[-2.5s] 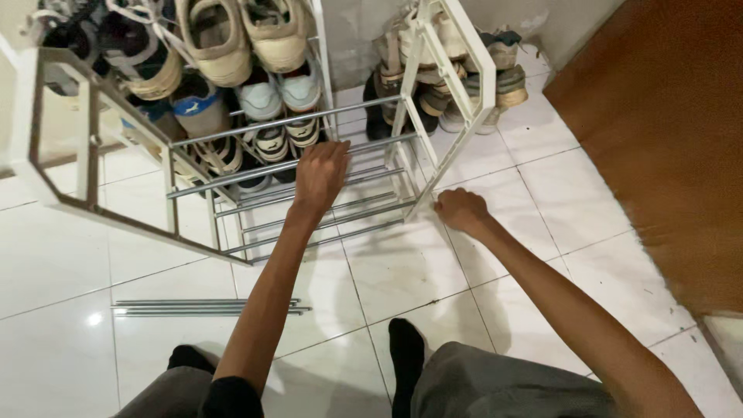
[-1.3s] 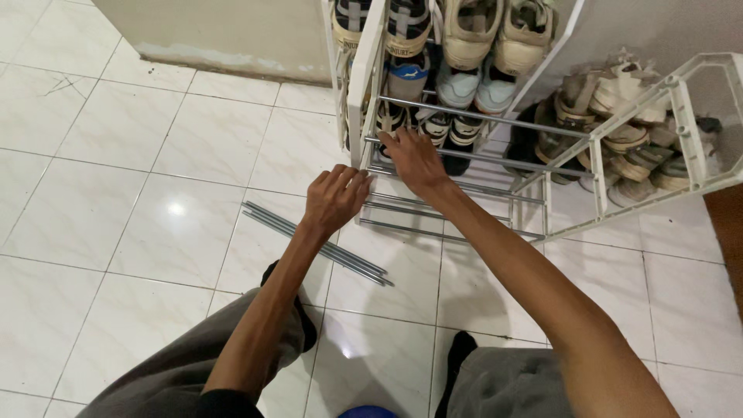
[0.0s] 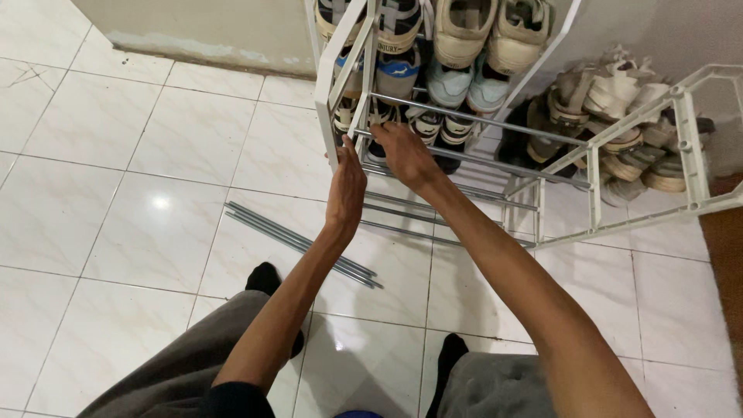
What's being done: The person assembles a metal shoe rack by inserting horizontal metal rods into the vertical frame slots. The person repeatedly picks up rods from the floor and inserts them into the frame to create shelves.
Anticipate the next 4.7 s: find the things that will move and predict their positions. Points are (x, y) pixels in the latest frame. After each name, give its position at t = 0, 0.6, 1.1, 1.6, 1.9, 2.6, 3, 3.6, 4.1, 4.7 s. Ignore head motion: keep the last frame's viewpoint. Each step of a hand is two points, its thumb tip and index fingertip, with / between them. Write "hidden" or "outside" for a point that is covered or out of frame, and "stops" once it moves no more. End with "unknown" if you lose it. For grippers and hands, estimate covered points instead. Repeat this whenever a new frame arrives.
white shoe rack frame with metal rods: (470, 172) (472, 175) (471, 180) (471, 184) (473, 185) (475, 184) (473, 188) (475, 189) (473, 189) (462, 184)
silver metal rod: (470, 158) (473, 165) (474, 175) (473, 179) (475, 178) (481, 178) (477, 183) (479, 183) (478, 184) (467, 175)
right hand: (389, 144)/(378, 135) (388, 147)/(377, 134) (382, 151)/(376, 141) (390, 151)/(380, 136) (387, 146)/(379, 137) (388, 139)/(384, 134) (377, 150)/(379, 141) (373, 140)/(380, 147) (368, 136)/(374, 149) (383, 149)/(386, 142)

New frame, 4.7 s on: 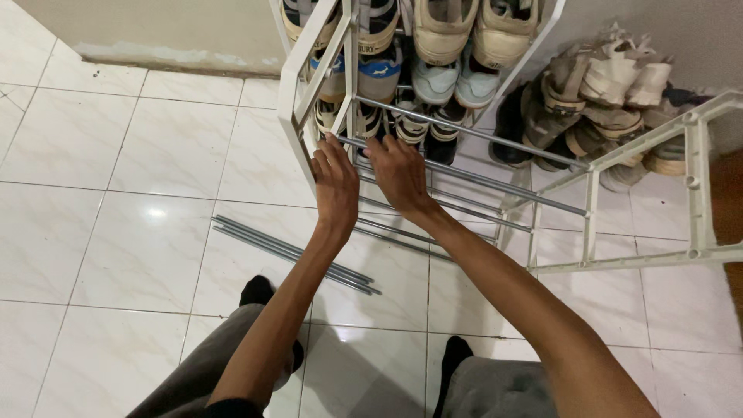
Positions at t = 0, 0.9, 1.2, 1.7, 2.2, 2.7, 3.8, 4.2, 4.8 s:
white shoe rack frame with metal rods: (456, 182) (458, 174) (457, 174) (440, 174) stops
silver metal rod: (460, 175) (461, 162) (460, 164) (446, 161) stops
silver metal rod: (294, 254) (294, 254) (294, 254) (294, 254) (294, 254) (269, 230) (336, 245) (412, 251) (445, 250)
left hand: (338, 176)/(326, 135) (339, 179)/(325, 141) (344, 188)/(338, 149) (324, 236)/(328, 214) (307, 256)/(308, 244) (313, 260)/(316, 246) (343, 242)/(354, 230) (406, 232)/(423, 217) (425, 227)/(445, 212)
right hand: (368, 156)/(370, 148) (360, 151)/(368, 150) (360, 155)/(364, 141) (348, 234)/(348, 224) (344, 262)/(346, 261) (352, 264)/(351, 258) (447, 242)/(438, 234) (465, 237)/(464, 226) (474, 233)/(474, 222)

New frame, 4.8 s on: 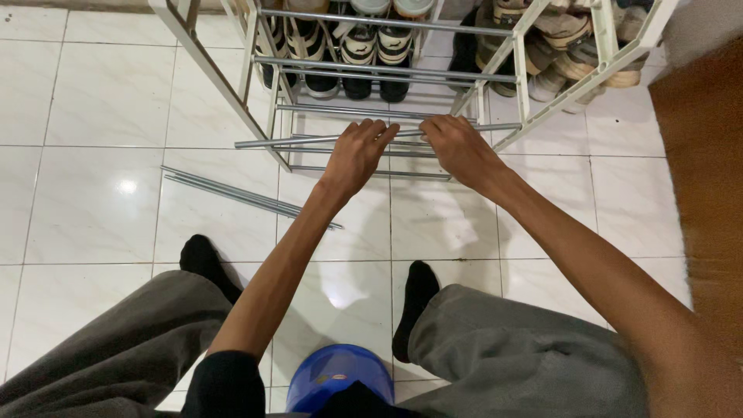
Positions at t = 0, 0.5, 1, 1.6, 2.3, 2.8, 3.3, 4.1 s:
white shoe rack frame with metal rods: (383, 91) (383, 91) (383, 91) (383, 91) (383, 91) (396, 93) stops
left hand: (377, 144)/(394, 125) (379, 141)/(396, 125) (383, 140)/(398, 124) (303, 138)/(312, 115) (281, 144)/(282, 127) (252, 117)/(244, 101) stops
right hand: (425, 142)/(424, 131) (428, 142)/(427, 132) (430, 142)/(430, 134) (441, 135)/(439, 129) (315, 134)/(317, 127) (316, 137)/(325, 131) (318, 133)/(323, 124) (313, 129)/(326, 127)

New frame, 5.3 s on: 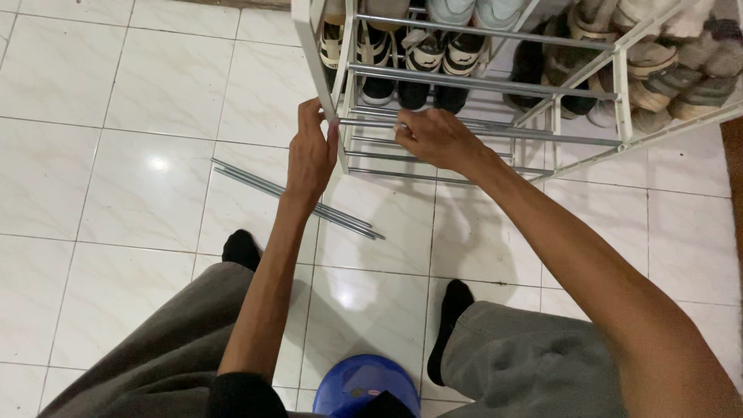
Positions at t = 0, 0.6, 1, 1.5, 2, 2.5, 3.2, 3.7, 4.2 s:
silver metal rod: (479, 132) (482, 131) (483, 133) (490, 134) (490, 133) (482, 129) (465, 123) stops
left hand: (339, 121)/(327, 101) (345, 124)/(337, 100) (346, 125)/(336, 109) (347, 127)/(338, 114) (348, 128)/(342, 122) (441, 144)/(443, 136) (576, 137)/(589, 117) (557, 135)/(586, 125) (564, 136)/(598, 123)
right hand: (399, 133)/(409, 133) (360, 128)/(363, 119) (361, 129)/(365, 119) (359, 126)/(360, 123) (359, 128)/(369, 127) (450, 134)/(456, 122) (607, 130)/(623, 136) (624, 127)/(645, 116) (610, 135)/(623, 122)

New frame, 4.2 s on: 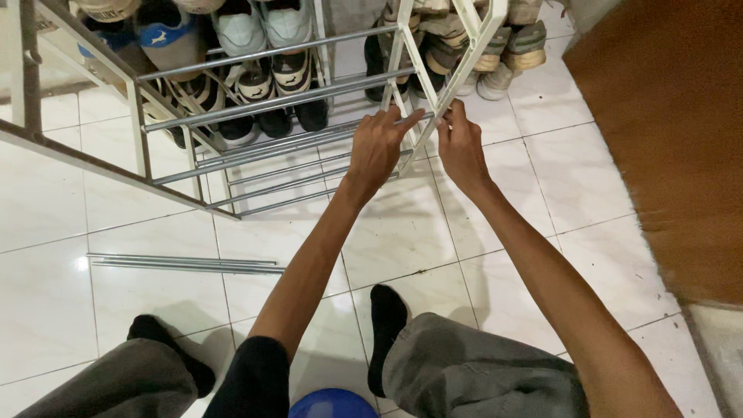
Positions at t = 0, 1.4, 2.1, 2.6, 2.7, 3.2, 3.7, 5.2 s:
left hand: (397, 129)/(421, 109) (401, 127)/(426, 107) (413, 125)/(416, 121) (421, 122)/(416, 130) (426, 126)/(415, 123) (402, 129)/(382, 132) (408, 128)/(388, 138) (380, 132)/(377, 127)
right hand: (439, 117)/(444, 100) (435, 121)/(438, 104) (432, 124)/(436, 109) (432, 124)/(436, 114) (432, 122)/(437, 112) (432, 119)/(436, 113) (432, 119)/(435, 112) (407, 148)/(424, 147)

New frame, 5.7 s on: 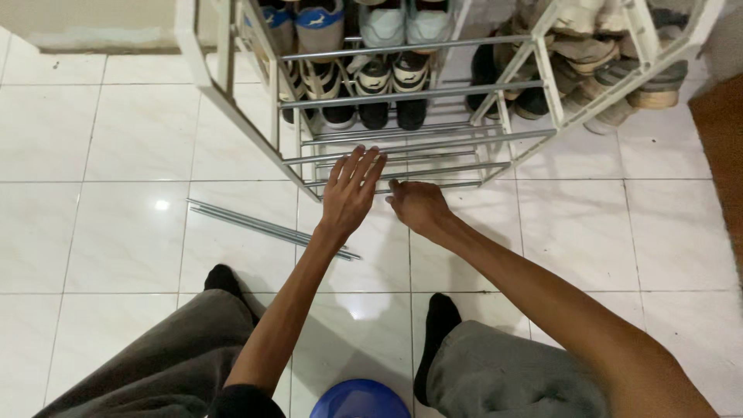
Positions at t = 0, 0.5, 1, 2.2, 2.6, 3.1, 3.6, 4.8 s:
white shoe rack frame with metal rods: (409, 118) (409, 118) (400, 120) (413, 125) (418, 122) (420, 123) stops
left hand: (372, 175)/(382, 155) (280, 170)/(256, 155) (281, 157)/(267, 142) (286, 176)/(284, 161) (294, 180)/(290, 165) (300, 184)/(292, 170) (304, 181)/(293, 171) (306, 182)/(298, 181)
right hand: (389, 199)/(394, 185) (312, 175)/(307, 154) (303, 157)/(291, 147) (298, 182)/(286, 161) (319, 194)/(313, 173) (319, 183)/(330, 193) (323, 179)/(320, 179) (315, 184)/(324, 190)

